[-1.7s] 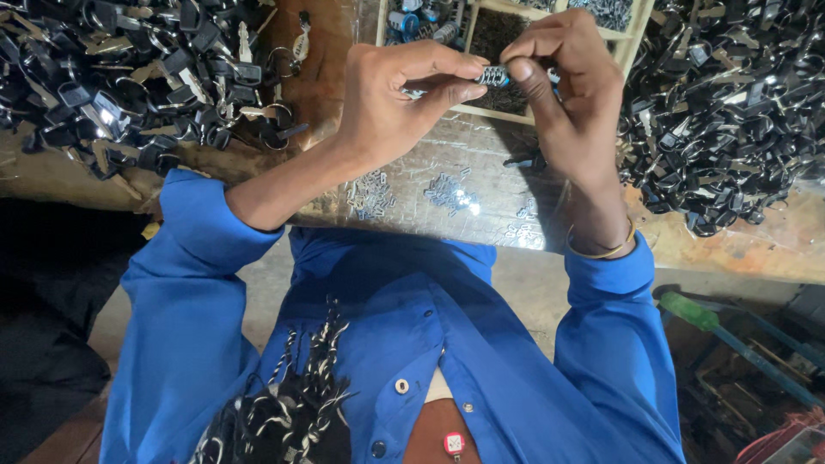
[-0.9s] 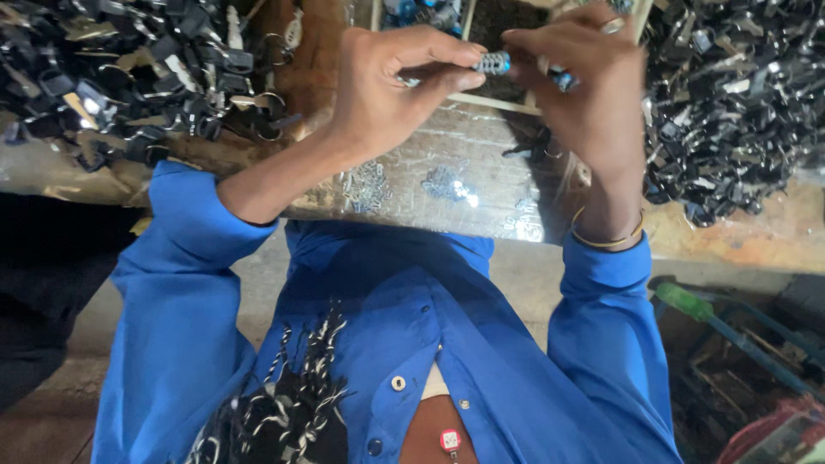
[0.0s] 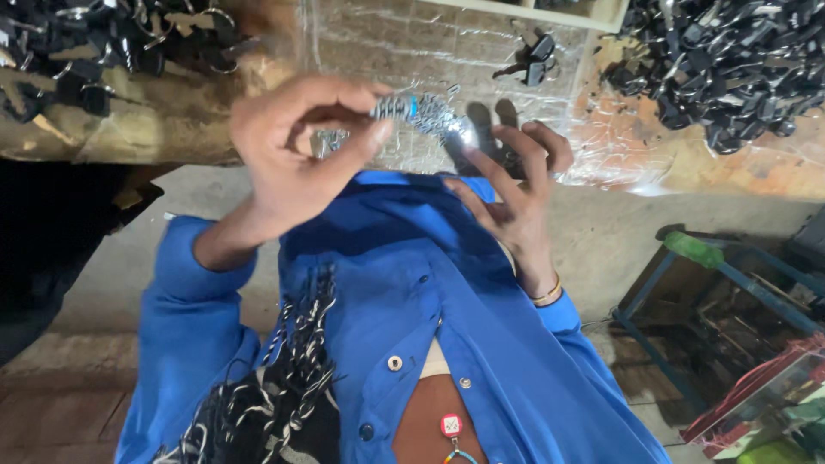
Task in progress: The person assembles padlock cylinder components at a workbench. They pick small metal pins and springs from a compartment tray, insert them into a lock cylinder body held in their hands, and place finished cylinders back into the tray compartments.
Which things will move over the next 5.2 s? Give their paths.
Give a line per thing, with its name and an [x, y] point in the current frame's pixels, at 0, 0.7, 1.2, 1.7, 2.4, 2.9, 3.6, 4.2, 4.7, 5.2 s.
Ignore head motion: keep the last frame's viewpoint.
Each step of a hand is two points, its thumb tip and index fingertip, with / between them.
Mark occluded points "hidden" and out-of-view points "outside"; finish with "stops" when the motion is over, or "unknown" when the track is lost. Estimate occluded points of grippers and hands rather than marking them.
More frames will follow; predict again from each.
metal lock cylinder with blue cap: [397, 107] [417, 177] [423, 181] [422, 183] [377, 163] [371, 162] [380, 166] [414, 184] [409, 176] [402, 170]
left hand: [381, 118]/[368, 93] [409, 193]/[404, 175] [413, 193]/[409, 179] [413, 195]/[409, 179] [370, 179]/[362, 162] [365, 179]/[357, 163] [373, 181]/[366, 168] [408, 196]/[403, 176] [397, 192]/[394, 174] [387, 188]/[386, 172]
right hand: [449, 182]/[472, 156] [447, 182]/[453, 179] [439, 194]/[451, 184] [441, 190]/[456, 179] [408, 165]/[420, 136] [408, 162]/[416, 127] [416, 184]/[422, 170] [431, 181]/[424, 173] [453, 176]/[457, 157] [437, 182]/[443, 175]

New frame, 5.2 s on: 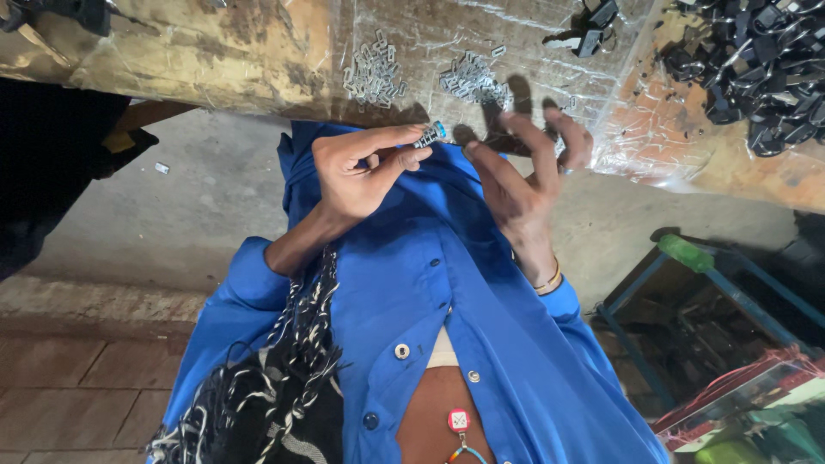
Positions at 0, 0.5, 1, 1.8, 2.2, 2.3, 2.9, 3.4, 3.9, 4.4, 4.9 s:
metal lock cylinder with blue cap: [431, 134] [441, 137] [446, 141] [435, 139] [437, 139] [438, 139] [402, 129] [417, 128] [418, 125] [398, 127] [412, 127]
left hand: [412, 152]/[414, 134] [425, 153]/[425, 133] [431, 158]/[433, 144] [419, 155]/[418, 137] [422, 155]/[421, 134] [423, 157]/[421, 136] [391, 148]/[385, 130] [404, 147]/[400, 126] [399, 146]/[399, 129] [386, 145]/[381, 124] [400, 146]/[394, 125]
right hand: [466, 152]/[476, 144] [461, 150]/[470, 141] [460, 157]/[467, 146] [498, 158]/[501, 158] [451, 151]/[462, 147] [447, 151]/[463, 147] [442, 152]/[447, 142] [440, 143]/[445, 131] [421, 141]/[429, 126] [443, 155]/[437, 142] [426, 141]/[435, 122]

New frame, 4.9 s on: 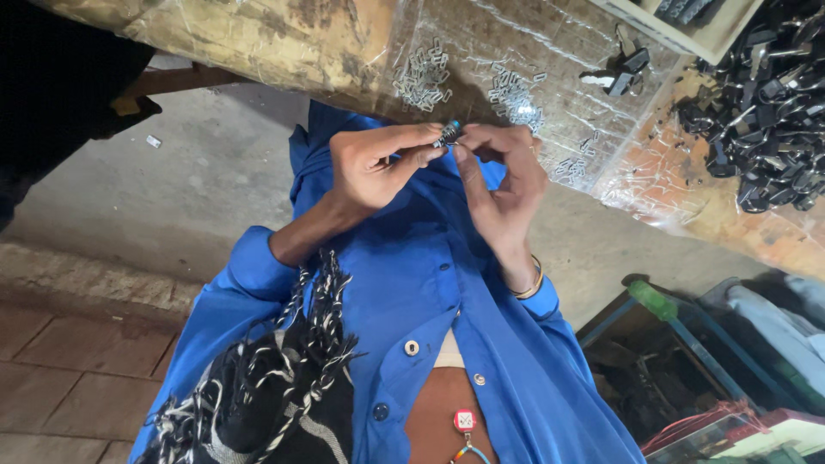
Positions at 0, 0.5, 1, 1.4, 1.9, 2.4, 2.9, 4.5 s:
metal lock cylinder with blue cap: [447, 134] [446, 134] [411, 118] [421, 126] [425, 128] [420, 126] [423, 131] [475, 154]
small bunch of black-headed keys: [623, 71] [623, 71] [623, 71] [623, 71] [623, 71] [623, 71] [623, 71] [599, 201]
left hand: [432, 150]/[431, 129] [422, 150]/[427, 133] [398, 138]/[393, 119] [408, 144]/[405, 123] [417, 146]/[409, 123] [407, 143]/[402, 127] [416, 142]/[411, 118] [474, 160]/[481, 138]
right hand: [459, 149]/[473, 132] [443, 152]/[462, 134] [447, 147]/[455, 130] [452, 147]/[462, 130] [440, 147]/[443, 139] [416, 150]/[440, 120] [463, 146]/[470, 136] [608, 171]/[631, 157]

